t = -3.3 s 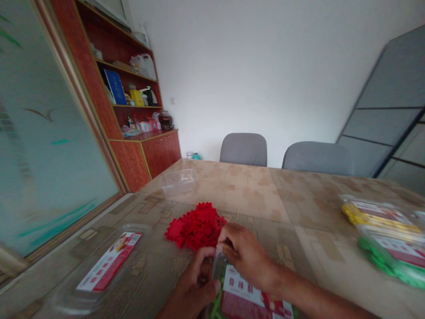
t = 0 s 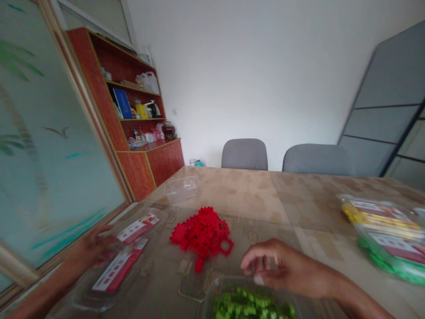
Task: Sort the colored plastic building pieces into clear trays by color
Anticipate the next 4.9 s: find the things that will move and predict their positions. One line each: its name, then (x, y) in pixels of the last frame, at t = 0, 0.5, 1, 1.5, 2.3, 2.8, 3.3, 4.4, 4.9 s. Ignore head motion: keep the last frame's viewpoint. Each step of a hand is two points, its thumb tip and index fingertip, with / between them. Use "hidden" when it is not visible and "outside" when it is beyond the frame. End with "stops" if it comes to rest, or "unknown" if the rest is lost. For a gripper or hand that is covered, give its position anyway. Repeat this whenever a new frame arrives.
clear plastic tray: (252, 303) (253, 302) (233, 253) (191, 204) (183, 198) (177, 192) (178, 193) (211, 183) (225, 183)
clear lid with red label: (136, 229) (147, 224) (128, 236) stops
lime green building pieces: (251, 306) (254, 306) (233, 254) (193, 205) (197, 212) (186, 218) stops
left hand: (114, 227)/(113, 229) (151, 257)/(156, 231) (162, 248)/(172, 228) (172, 196)/(173, 186) (179, 206)/(183, 193) (172, 201)/(174, 187) (167, 197)/(168, 183) (215, 182)/(212, 178) (225, 191)/(223, 186)
right hand: (256, 284)/(245, 276) (284, 290)/(269, 301) (249, 230)/(252, 241) (228, 204)/(225, 196) (211, 233)/(210, 214) (222, 229)/(213, 210) (225, 206)/(222, 200) (255, 218)/(253, 220) (258, 220)/(255, 221)

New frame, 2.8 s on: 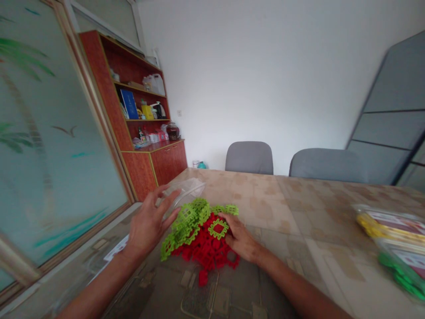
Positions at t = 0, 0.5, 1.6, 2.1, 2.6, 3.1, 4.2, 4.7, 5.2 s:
clear plastic tray: (182, 197) (183, 197) (216, 187) (230, 187) stops
clear plastic tray: (404, 273) (404, 273) (404, 273) (404, 273) (404, 273) hidden outside outside (256, 315)
clear lid with red label: (409, 261) (409, 261) (409, 261) (409, 261) (409, 261) hidden (254, 314) (254, 311) (257, 308)
green gear pieces: (402, 277) (402, 277) (402, 277) (402, 277) (402, 277) hidden outside outside outside
left hand: (176, 206)/(178, 191) (171, 202)/(173, 187) (219, 186)/(217, 182) (230, 195)/(228, 191) (282, 221)/(291, 214) (367, 284)/(360, 259) (234, 274)/(233, 268) (229, 283)/(223, 274) (226, 287)/(217, 286)
right hand: (227, 237)/(217, 216) (231, 212)/(227, 205) (263, 227)/(261, 228) (266, 230)/(263, 230) (339, 226)/(330, 227) unknown

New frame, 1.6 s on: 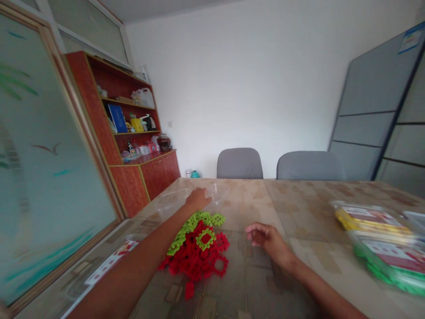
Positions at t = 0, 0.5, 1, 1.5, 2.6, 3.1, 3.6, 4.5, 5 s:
clear plastic tray: (205, 195) (219, 194) stops
clear plastic tray: (392, 263) (392, 263) (392, 263) hidden outside outside outside (240, 316) (241, 318)
clear lid with red label: (394, 253) (394, 253) (394, 253) hidden outside (240, 317) (242, 314) stops
green gear pieces: (389, 270) (389, 270) (389, 270) hidden outside outside outside outside outside
left hand: (208, 194)/(206, 190) (219, 203)/(217, 198) (265, 223)/(273, 216) (341, 275)/(336, 253) (217, 281)/(219, 276) (213, 291)/(210, 283) (212, 296)/(204, 296) (211, 285)/(214, 277) (210, 285)/(211, 290)
right hand: (248, 231)/(247, 233) (251, 233)/(250, 234) (312, 223)/(307, 225) unknown

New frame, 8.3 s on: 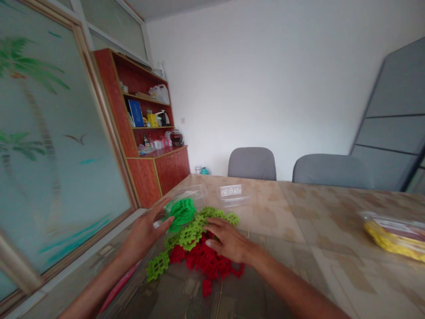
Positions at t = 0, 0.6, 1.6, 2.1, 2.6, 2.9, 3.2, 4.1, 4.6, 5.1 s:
clear plastic tray: (181, 210) (196, 208) (228, 186) (236, 187) stops
green gear pieces: (181, 214) (205, 240) stops
clear tray of yellow pieces: (396, 238) (396, 238) (396, 238) (396, 238) (396, 238) (407, 239) (407, 241) (367, 272) (333, 299) outside
clear lid with brown label: (399, 229) (399, 229) (399, 229) (399, 229) (399, 229) (406, 228) (405, 229) (364, 256) (328, 278) outside
left hand: (174, 216)/(172, 199) (189, 231)/(193, 204) (224, 185)/(220, 181) (303, 239)/(316, 235) (398, 301)/(420, 296) (377, 293)/(399, 290) (373, 285)/(391, 282) (337, 260)/(340, 242) (282, 252)/(284, 232) (234, 309)/(243, 301)
right hand: (207, 243)/(202, 230) (245, 245)/(238, 241) (264, 230)/(256, 229) (324, 229)/(313, 228) outside (419, 235)/outside (409, 229)/(418, 226) unknown

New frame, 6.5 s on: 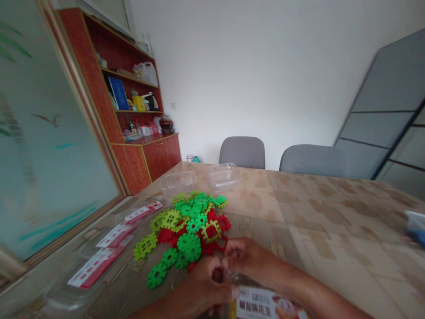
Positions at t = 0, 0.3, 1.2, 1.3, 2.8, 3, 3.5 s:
clear tray of yellow pieces: (266, 307) (269, 303) (261, 307) (261, 307) (241, 303) (246, 308) (256, 309)
clear lid with brown label: (267, 303) (270, 300) (262, 304) (263, 304) (243, 295) (248, 300) (253, 289)
left hand: (238, 293)/(230, 282) (242, 297)/(229, 286) (239, 285)/(231, 277) (238, 283)/(228, 279) (224, 253)/(226, 259) (224, 251)/(225, 258) (225, 244)/(224, 240)
right hand: (224, 267)/(228, 269) (226, 258)/(236, 267) (234, 260)/(231, 266) (233, 260)/(231, 268) (240, 257)/(248, 270) (245, 263)/(263, 283) (255, 243)/(260, 260)

